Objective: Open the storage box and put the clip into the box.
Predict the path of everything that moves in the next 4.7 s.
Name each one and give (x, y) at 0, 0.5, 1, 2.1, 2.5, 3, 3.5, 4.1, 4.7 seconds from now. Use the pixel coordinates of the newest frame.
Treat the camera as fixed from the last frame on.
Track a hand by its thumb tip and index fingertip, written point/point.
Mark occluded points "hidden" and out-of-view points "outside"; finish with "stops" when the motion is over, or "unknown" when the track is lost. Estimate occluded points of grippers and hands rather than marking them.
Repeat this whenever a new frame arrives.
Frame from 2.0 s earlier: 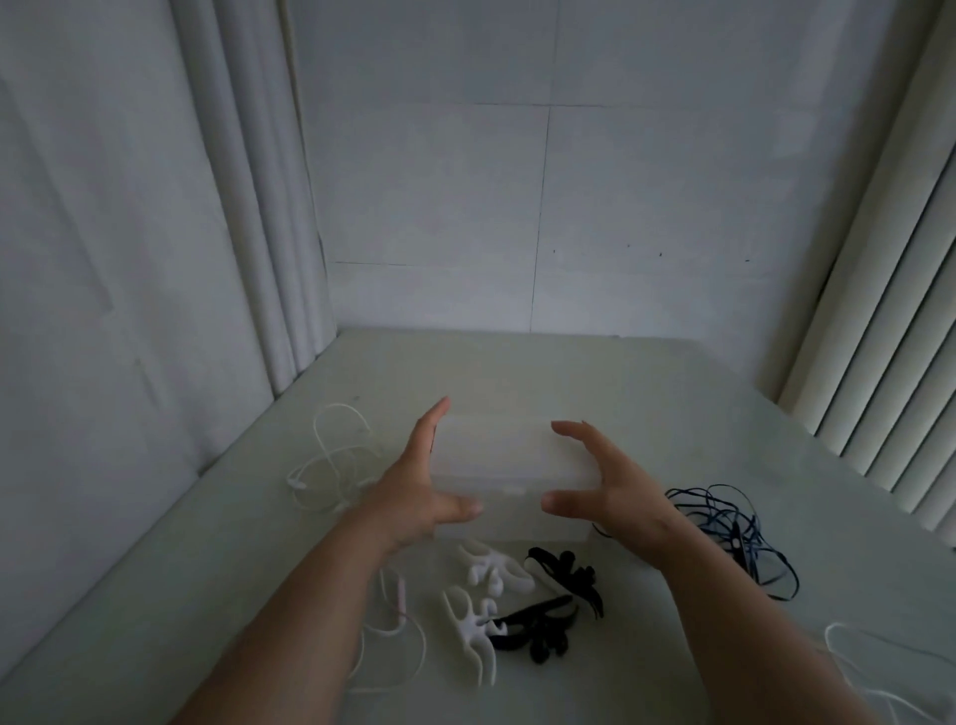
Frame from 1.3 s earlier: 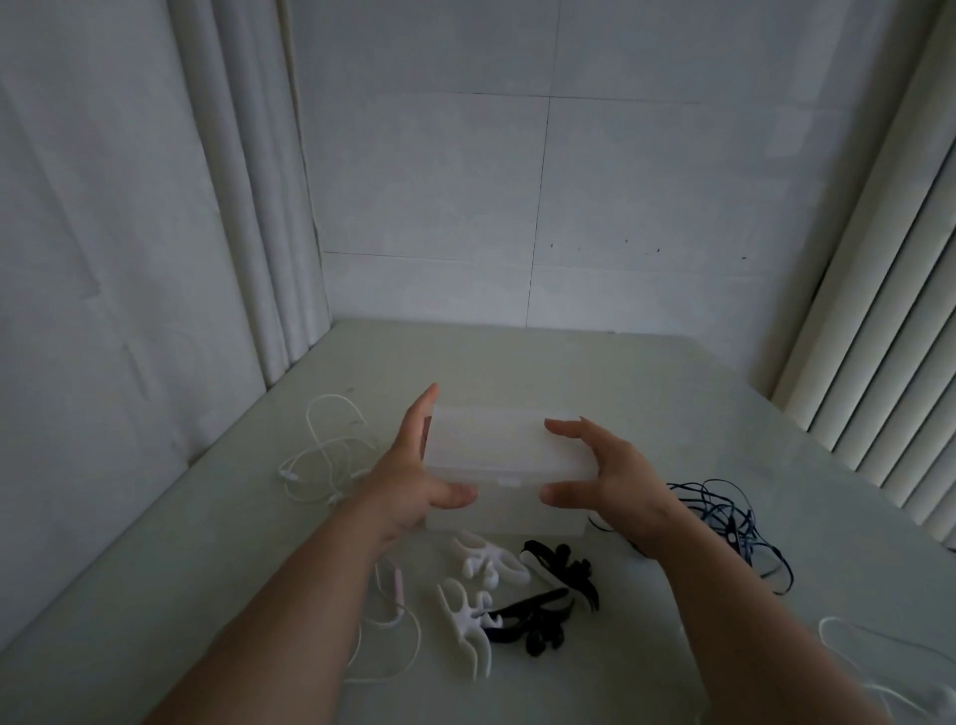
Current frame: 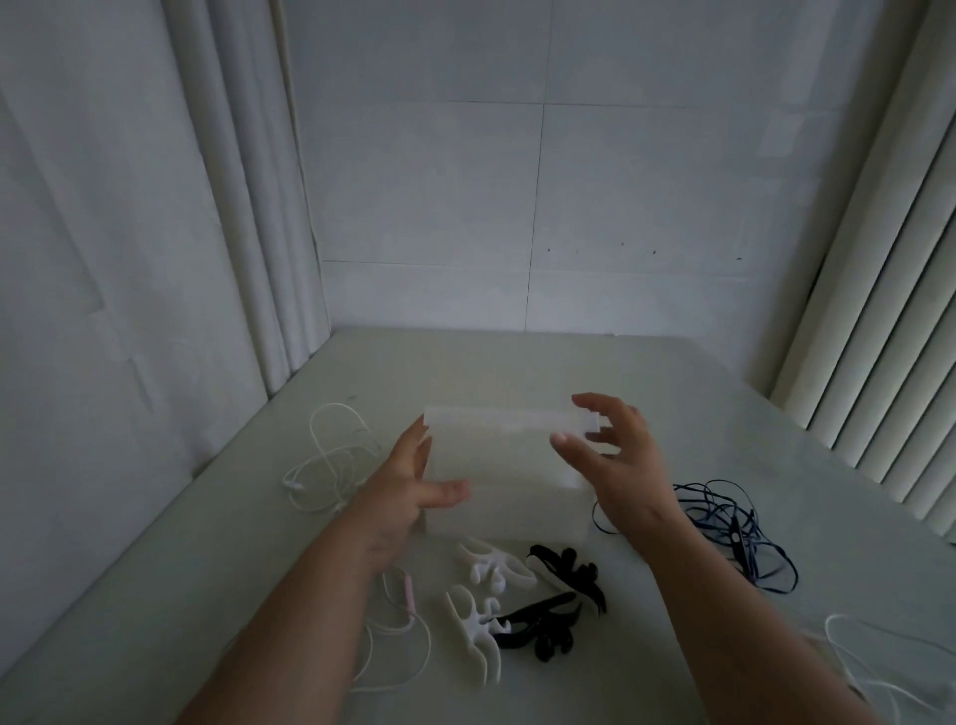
translucent plastic storage box with hinged lid: (508, 474) (509, 455) stops
black clip: (571, 574) (571, 574) (571, 574) (562, 563) (520, 431) (478, 479) stops
white clip: (496, 565) (496, 565) (496, 565) (496, 565) (496, 565) (496, 565) (499, 554) (472, 501) (472, 501)
left hand: (477, 492)/(444, 423) (438, 479)/(438, 449) (439, 477)/(449, 443) (442, 471)/(451, 438) (442, 466)/(446, 433) stops
right hand: (552, 430)/(569, 401) (568, 435)/(568, 386) (564, 439)/(575, 391) (552, 581)/(547, 538) (516, 441)/(529, 440) (492, 438)/(487, 441) (509, 558)/(512, 537) (504, 448)/(491, 446) (534, 657)/(502, 583)

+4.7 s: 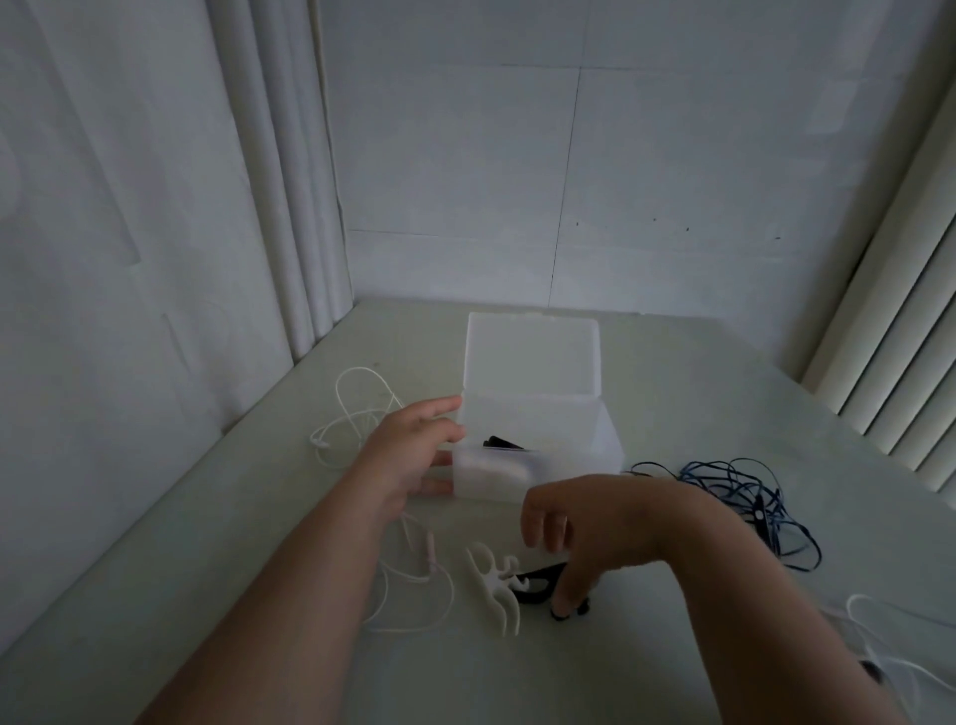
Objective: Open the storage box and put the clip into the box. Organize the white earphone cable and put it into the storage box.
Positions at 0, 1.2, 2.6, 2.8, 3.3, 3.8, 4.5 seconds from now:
black clip: (548, 587) (499, 443) hidden hidden hidden hidden hidden
white clip: (496, 584) (481, 559) (502, 440) stops
white earphones with a black ear tip: (878, 643) (878, 643) (878, 643) (878, 643) (878, 643) (639, 431) (648, 403)
left hand: (462, 432)/(471, 397) (469, 428)/(477, 393) (660, 498)/(658, 484) (707, 549)/(732, 526) (691, 517)/(681, 524) (476, 372)/(485, 386) (564, 425)/(553, 418)
right hand: (551, 613)/(521, 543) (490, 585)/(459, 500) (708, 459)/(682, 455) (773, 489)/(740, 478) (778, 490)/(743, 489) (598, 461)/(598, 471) (588, 393)/(582, 421)

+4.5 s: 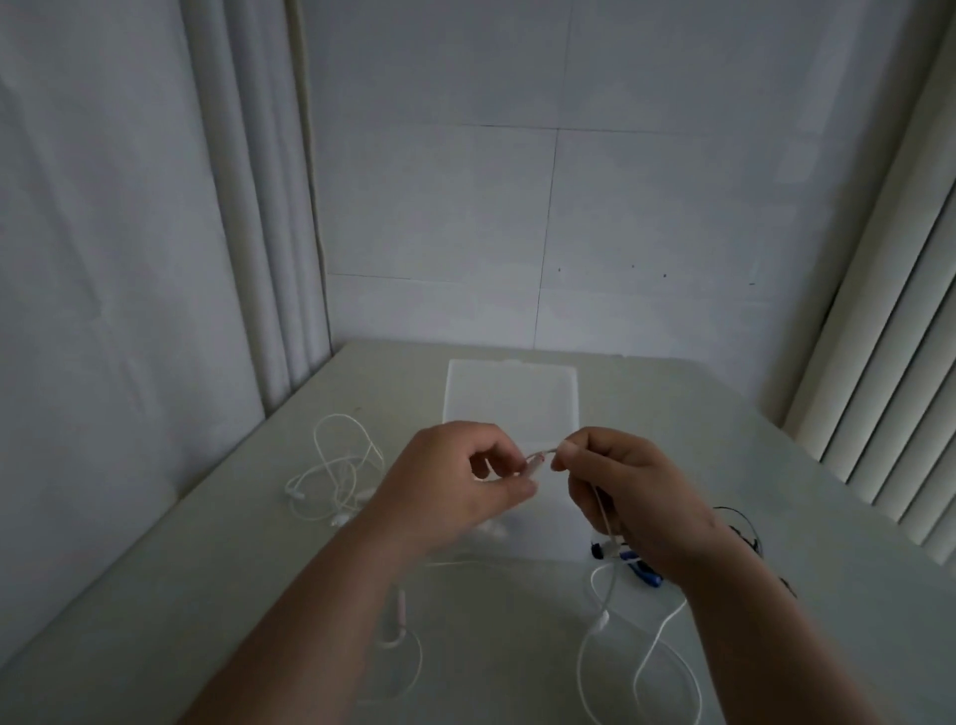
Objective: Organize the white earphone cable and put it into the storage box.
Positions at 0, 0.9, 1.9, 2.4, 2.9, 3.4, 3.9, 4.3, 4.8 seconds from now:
white earphones with a black ear tip: (575, 486) (471, 432) (457, 416) (487, 465) (509, 470) (495, 453) (535, 472) (538, 483) (562, 498)
left hand: (535, 479)/(524, 472) (374, 394)/(389, 421) (412, 403)/(428, 419) (451, 422)/(466, 420) (470, 436)/(478, 439) (397, 422)/(396, 421) (490, 436)/(498, 463) (348, 414)/(329, 392) (551, 500)/(525, 479)
right hand: (558, 446)/(553, 475) (614, 474)/(639, 491) (592, 488)/(594, 510) (576, 444)/(562, 464) (537, 472)/(525, 494) (581, 466)/(587, 489) (551, 483)/(551, 515) (584, 463)/(579, 495) (563, 459)/(562, 491)

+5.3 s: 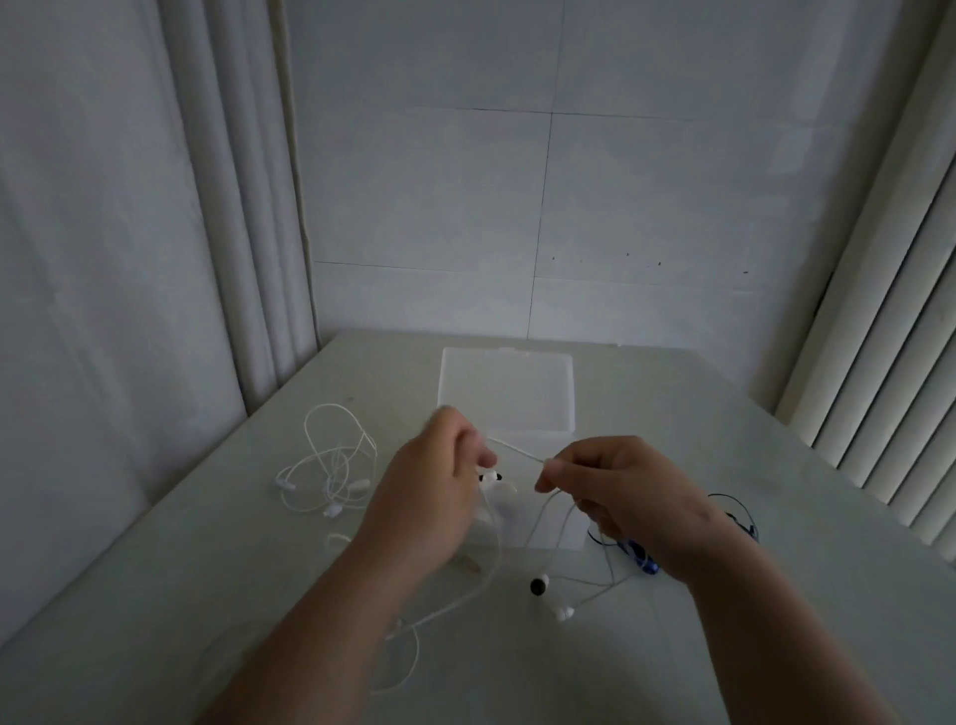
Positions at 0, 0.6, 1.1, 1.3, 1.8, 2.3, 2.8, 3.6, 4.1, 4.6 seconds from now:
white earphones with a black ear tip: (530, 471) (536, 458) (550, 466) (541, 446) (558, 444) (529, 397) (491, 425) (491, 419) (491, 456) (473, 440)
left hand: (473, 429)/(477, 452) (428, 433)/(423, 401) (536, 481)/(521, 498) (491, 439)/(488, 461) (494, 481)/(503, 514) (444, 408)/(456, 424) (434, 387)/(448, 389) (445, 389)/(462, 399) (381, 374)/(394, 395) (360, 370)/(357, 337)
right hand: (548, 461)/(541, 493) (559, 447)/(560, 484) (563, 433)/(554, 467) (557, 454)/(550, 460) (607, 406)/(589, 433) (601, 430)/(624, 447) (510, 508)/(521, 519) (490, 501)/(503, 518) (558, 520)/(540, 527) (548, 486)/(546, 517)

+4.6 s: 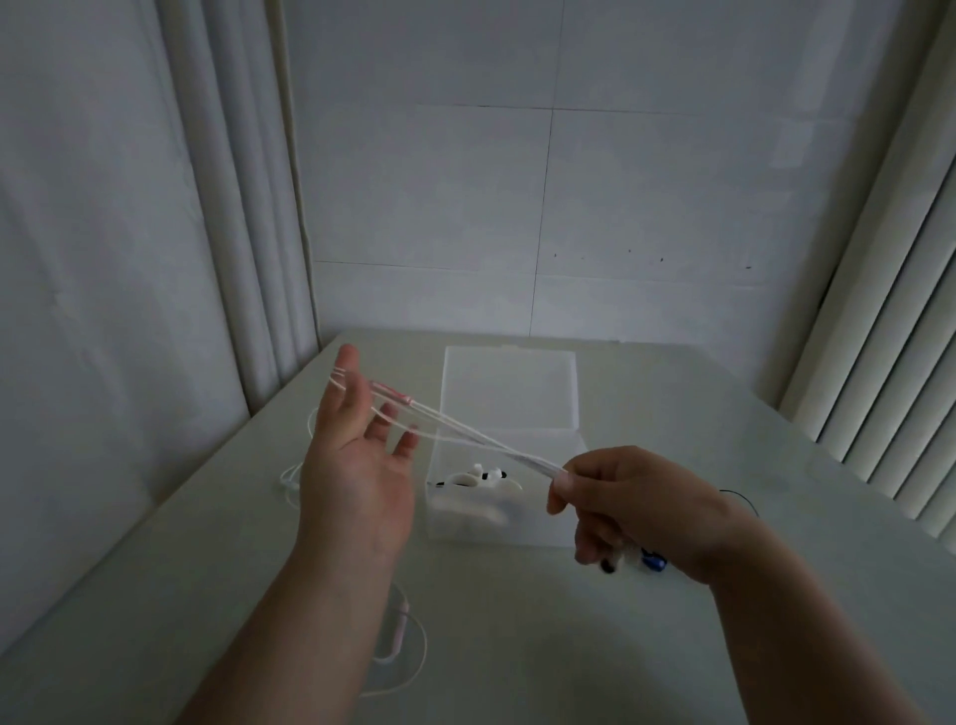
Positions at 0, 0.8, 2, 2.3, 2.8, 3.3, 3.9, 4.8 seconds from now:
white earphones with a black ear tip: (478, 438) (523, 482) (547, 470) (528, 437) (492, 463) (492, 460) (495, 491) (495, 491)
pale pink earphones with light blue earbuds: (399, 640) (399, 640) (399, 640) (399, 640) (399, 640) (399, 640) (399, 640) (479, 528)
left hand: (364, 369)/(360, 336) (412, 377)/(439, 433) (521, 476)/(513, 446) (463, 428)/(468, 412) (465, 449)/(469, 443) (459, 441)/(477, 443) (388, 477)/(413, 483) (486, 425)/(484, 432)
right hand: (554, 483)/(552, 515) (557, 426)/(545, 453) (580, 431)/(578, 449) (569, 424)/(568, 438) (539, 451)/(523, 454) (530, 453)/(527, 446) (492, 475)/(481, 473) (540, 436)/(517, 466)

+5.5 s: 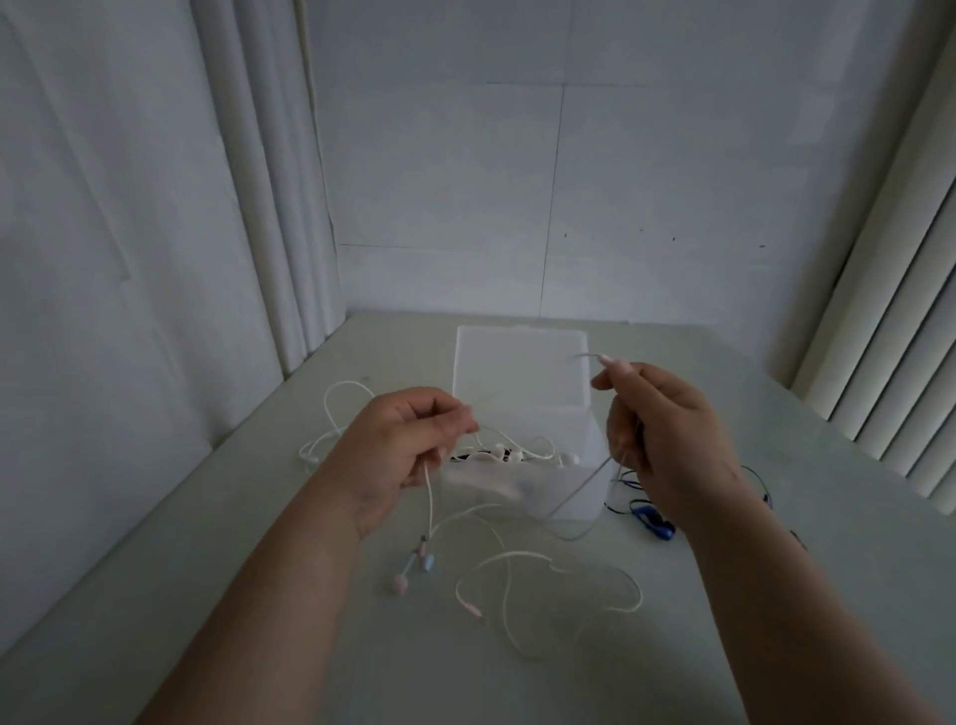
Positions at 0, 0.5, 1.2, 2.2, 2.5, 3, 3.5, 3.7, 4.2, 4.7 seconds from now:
pale pink earphones with light blue earbuds: (515, 516) (520, 368) (520, 372) (493, 400) (510, 381) (541, 362) (549, 373) (557, 376) (587, 366) (585, 370)
left hand: (472, 418)/(474, 431) (381, 350)/(408, 361) (411, 388)/(418, 372) (365, 379)/(368, 357) (366, 372)/(370, 356) (368, 370)/(381, 371) (333, 359)/(338, 392) (349, 372)/(338, 405) (345, 363)/(338, 398) (345, 394)/(339, 368)
right hand: (612, 360)/(594, 389) (610, 379)/(625, 402) (605, 387)/(605, 418) (520, 466)/(524, 474) (561, 439)/(552, 451) (602, 383)/(596, 398) (624, 379)/(625, 396) (635, 370)/(634, 385) (694, 362)/(691, 386) (611, 373)/(616, 382)

